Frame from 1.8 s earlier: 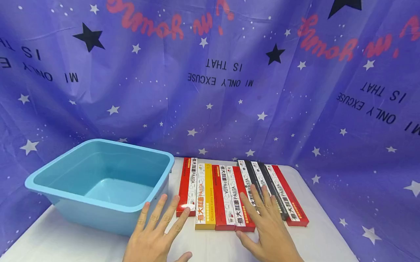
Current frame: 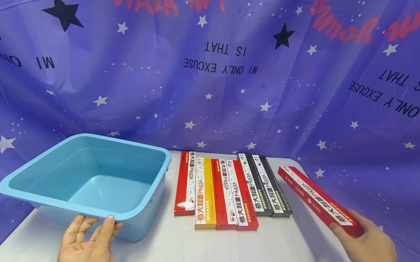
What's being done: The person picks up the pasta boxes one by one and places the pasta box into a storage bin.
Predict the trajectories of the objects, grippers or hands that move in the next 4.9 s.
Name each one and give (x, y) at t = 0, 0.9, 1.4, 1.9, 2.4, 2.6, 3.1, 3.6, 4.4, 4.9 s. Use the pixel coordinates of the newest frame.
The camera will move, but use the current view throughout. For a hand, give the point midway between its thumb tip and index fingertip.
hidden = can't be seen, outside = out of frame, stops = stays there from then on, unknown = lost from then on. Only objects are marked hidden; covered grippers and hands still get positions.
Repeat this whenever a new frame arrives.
red pasta box: (318, 199) (167, 141) (125, 167) (116, 179) (114, 185) stops
black pasta box: (272, 184) (272, 184) (272, 184) (272, 184) (272, 184) (272, 184) (270, 183) (291, 203) (235, 145) (124, 173)
right hand: (340, 216) (207, 146) (146, 160) (141, 163) (211, 169) (242, 169) (275, 200) (308, 226) (264, 156) (153, 169)

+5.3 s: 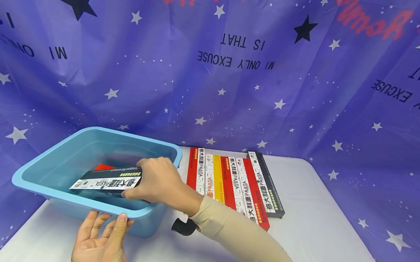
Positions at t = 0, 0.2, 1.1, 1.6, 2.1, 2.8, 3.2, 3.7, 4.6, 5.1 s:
black pasta box: (108, 181) (111, 189) (112, 198) stops
black pasta box: (265, 183) (265, 183) (265, 183) (267, 183) (294, 204) (284, 161) (187, 142) (127, 167) (125, 174) (125, 174)
red pasta box: (252, 192) (252, 192) (252, 192) (252, 192) (252, 192) (252, 192) (252, 192) (252, 192) (252, 192) (260, 193)
right hand: (129, 184) (123, 190) (231, 175) (271, 206) (315, 226) (309, 169) (219, 144) (145, 162) (240, 184) (267, 221)

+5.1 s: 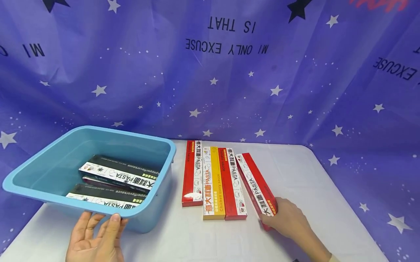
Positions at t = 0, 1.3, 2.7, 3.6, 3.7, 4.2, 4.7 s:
red pasta box: (257, 186) (196, 150) (92, 197) stops
red pasta box: (232, 183) (232, 183) (232, 183) (255, 187) (264, 185) (266, 164) (135, 150)
right hand: (266, 212) (243, 153) (182, 177) (276, 202) (287, 196) (296, 169) (197, 140)

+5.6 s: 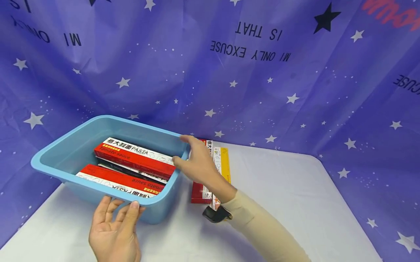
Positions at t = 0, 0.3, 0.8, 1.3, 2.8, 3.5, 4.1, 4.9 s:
yellow pasta box: (222, 167) (222, 167) (233, 184) (262, 198) (127, 171) (120, 178) stops
red pasta box: (201, 190) (201, 190) (201, 190) (201, 190) (201, 190) (201, 190) (209, 171) (260, 189)
right hand: (176, 148) (215, 170) (239, 214) (286, 214) (152, 166) (170, 169) (205, 200) (288, 190)

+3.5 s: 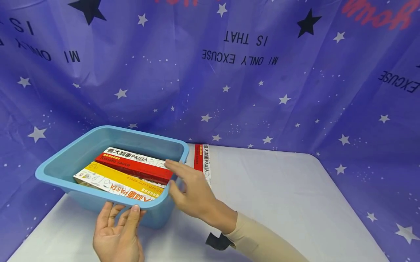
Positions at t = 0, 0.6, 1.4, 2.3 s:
red pasta box: (203, 164) (204, 172) (253, 187) (156, 144)
right hand: (167, 171) (204, 202) (283, 187) (191, 140)

